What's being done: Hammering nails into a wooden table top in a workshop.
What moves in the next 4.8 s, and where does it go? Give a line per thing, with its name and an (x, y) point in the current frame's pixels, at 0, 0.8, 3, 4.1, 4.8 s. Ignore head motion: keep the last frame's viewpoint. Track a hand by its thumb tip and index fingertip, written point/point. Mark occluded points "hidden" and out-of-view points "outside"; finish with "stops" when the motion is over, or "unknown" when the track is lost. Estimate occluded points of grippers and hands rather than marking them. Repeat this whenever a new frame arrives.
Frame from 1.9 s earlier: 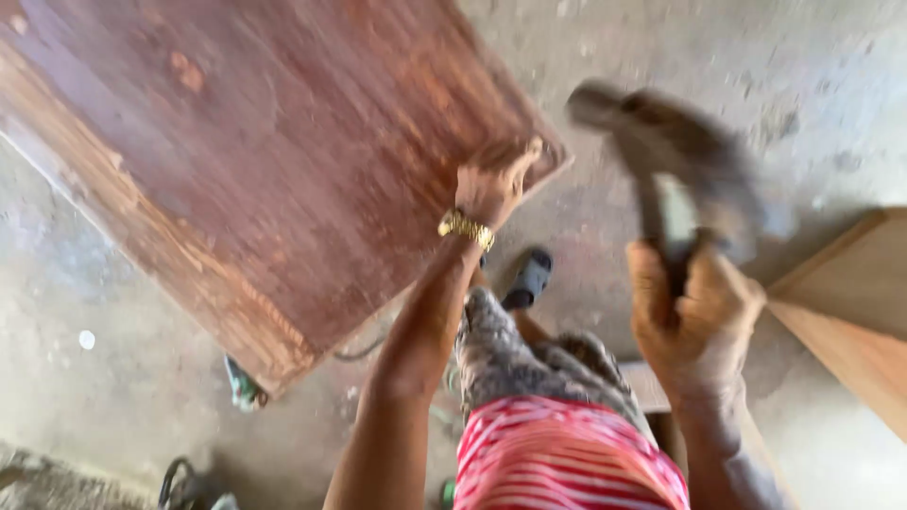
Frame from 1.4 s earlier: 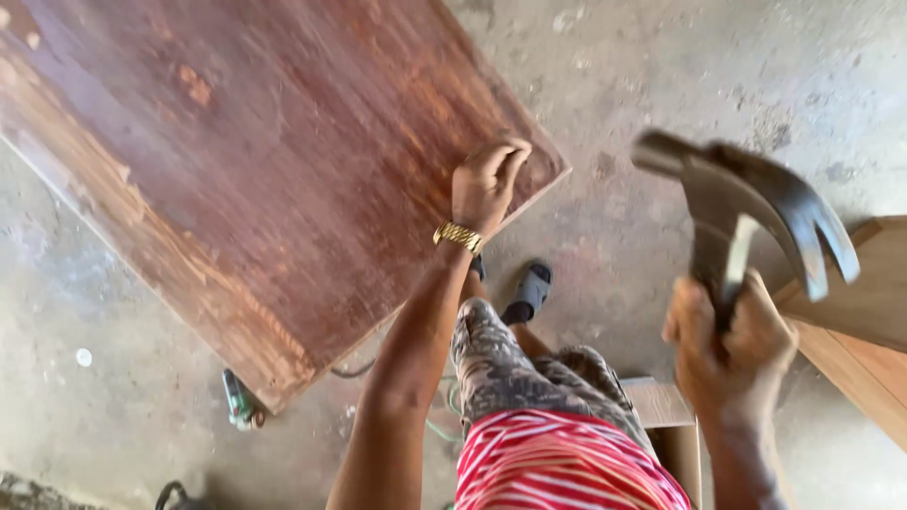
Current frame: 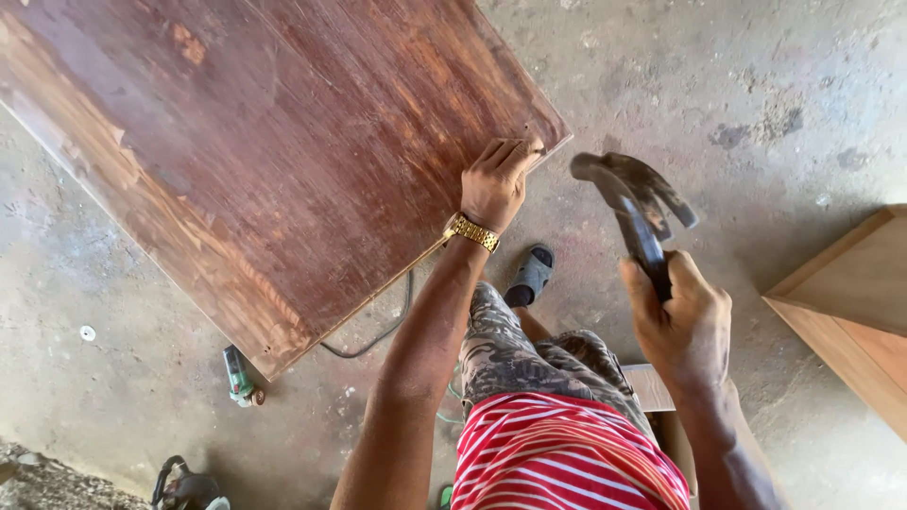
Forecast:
claw hammer: (635, 224) (637, 197) hidden outside outside
large steel nail: (537, 147) (536, 142) outside outside outside
left hand: (526, 156)/(537, 141) (526, 154)/(533, 138) outside outside outside
right hand: (628, 266)/(651, 286) (622, 248)/(644, 242) unknown

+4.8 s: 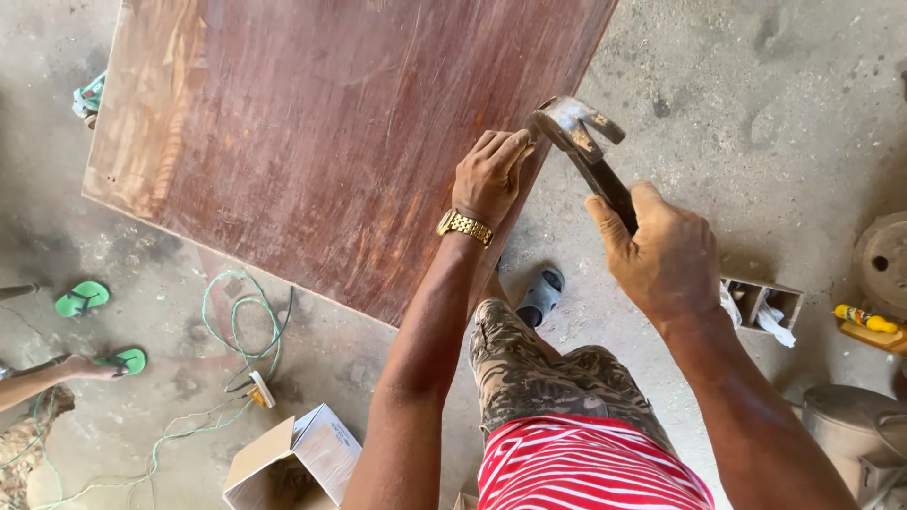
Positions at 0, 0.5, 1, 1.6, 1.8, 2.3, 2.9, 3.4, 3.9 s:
claw hammer: (595, 170) (596, 191) (588, 171) (675, 186) (678, 198) (654, 227) (649, 208) (607, 181) (584, 172)
large steel nail: (530, 137) hidden hidden (529, 145) (489, 119) (516, 132) (518, 131) (529, 144) hidden
left hand: (529, 148)/(531, 133) (525, 152)/(528, 137) (528, 148)/(526, 138) (528, 149)/(529, 138) (508, 136)/(512, 134) (520, 143)/(524, 133) (523, 144)/(526, 135) (525, 151)/(535, 134) (523, 150)/(533, 134)
right hand: (595, 205)/(623, 218) (607, 224)/(632, 234) (595, 204)/(621, 205) (654, 228)/(668, 242) (663, 242)/(668, 265) (646, 267)/(648, 287) (640, 248)/(645, 271) (602, 220)/(622, 218) (593, 214)/(622, 206)

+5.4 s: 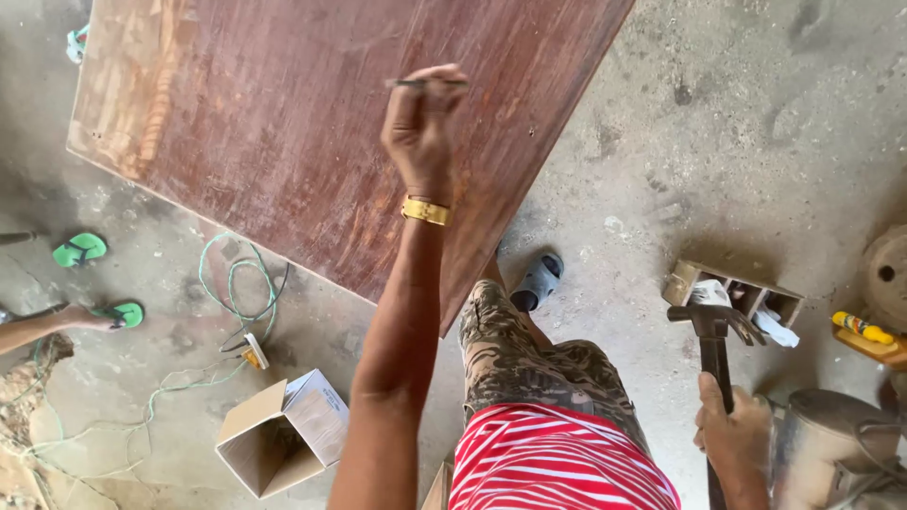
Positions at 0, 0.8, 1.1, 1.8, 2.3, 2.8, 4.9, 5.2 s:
claw hammer: (713, 354) (672, 340) (669, 334) (639, 273) (630, 205) (639, 183) hidden hidden
large steel nail: (425, 84) (520, 127) (517, 130) (525, 129) (538, 135) hidden (566, 169) (570, 165)
left hand: (448, 88)/(454, 83) (524, 134)/(527, 125) (526, 135)/(528, 125) (528, 137)/(529, 126) (538, 141)/(538, 125) (539, 144)/(537, 127) (540, 191)/(550, 168) (548, 183)/(554, 159)
right hand: (701, 376)/(700, 408) (666, 364)/(668, 398) (663, 361)/(668, 392) (637, 308)/(640, 326) (625, 255)/(640, 272) (606, 220)/(635, 216) unknown

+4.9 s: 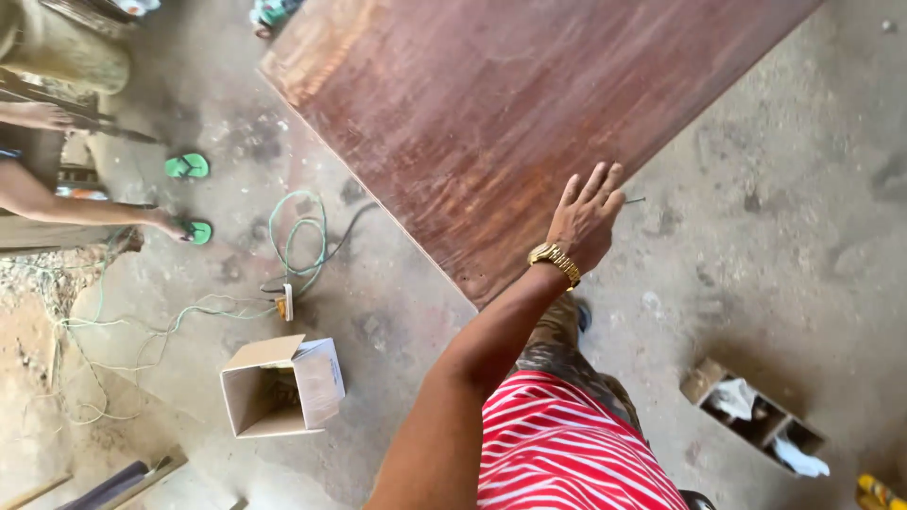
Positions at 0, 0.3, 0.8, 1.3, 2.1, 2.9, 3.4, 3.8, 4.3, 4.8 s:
large steel nail: (631, 201) (635, 199) (666, 141) (786, 34) outside outside outside outside hidden hidden
left hand: (603, 213)/(617, 197) (612, 207)/(623, 190) (643, 149)/(646, 140) (754, 50)/(766, 37) outside outside outside outside outside outside

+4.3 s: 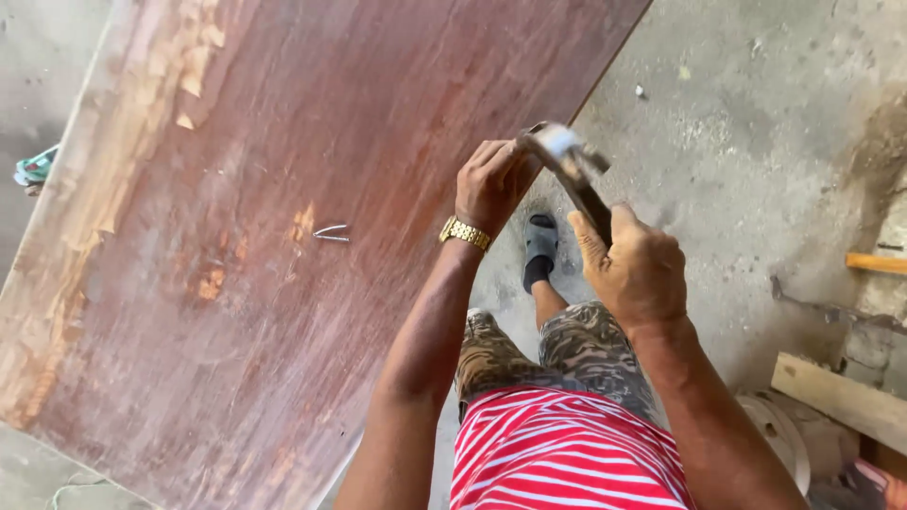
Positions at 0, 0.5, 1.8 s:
claw hammer: (581, 188) (594, 186) (721, 293)
left hand: (533, 158)/(527, 138) (533, 160)/(527, 142) (547, 150)/(546, 133)
right hand: (586, 214)/(612, 221) (589, 220)/(616, 237) (717, 313)/(718, 347)

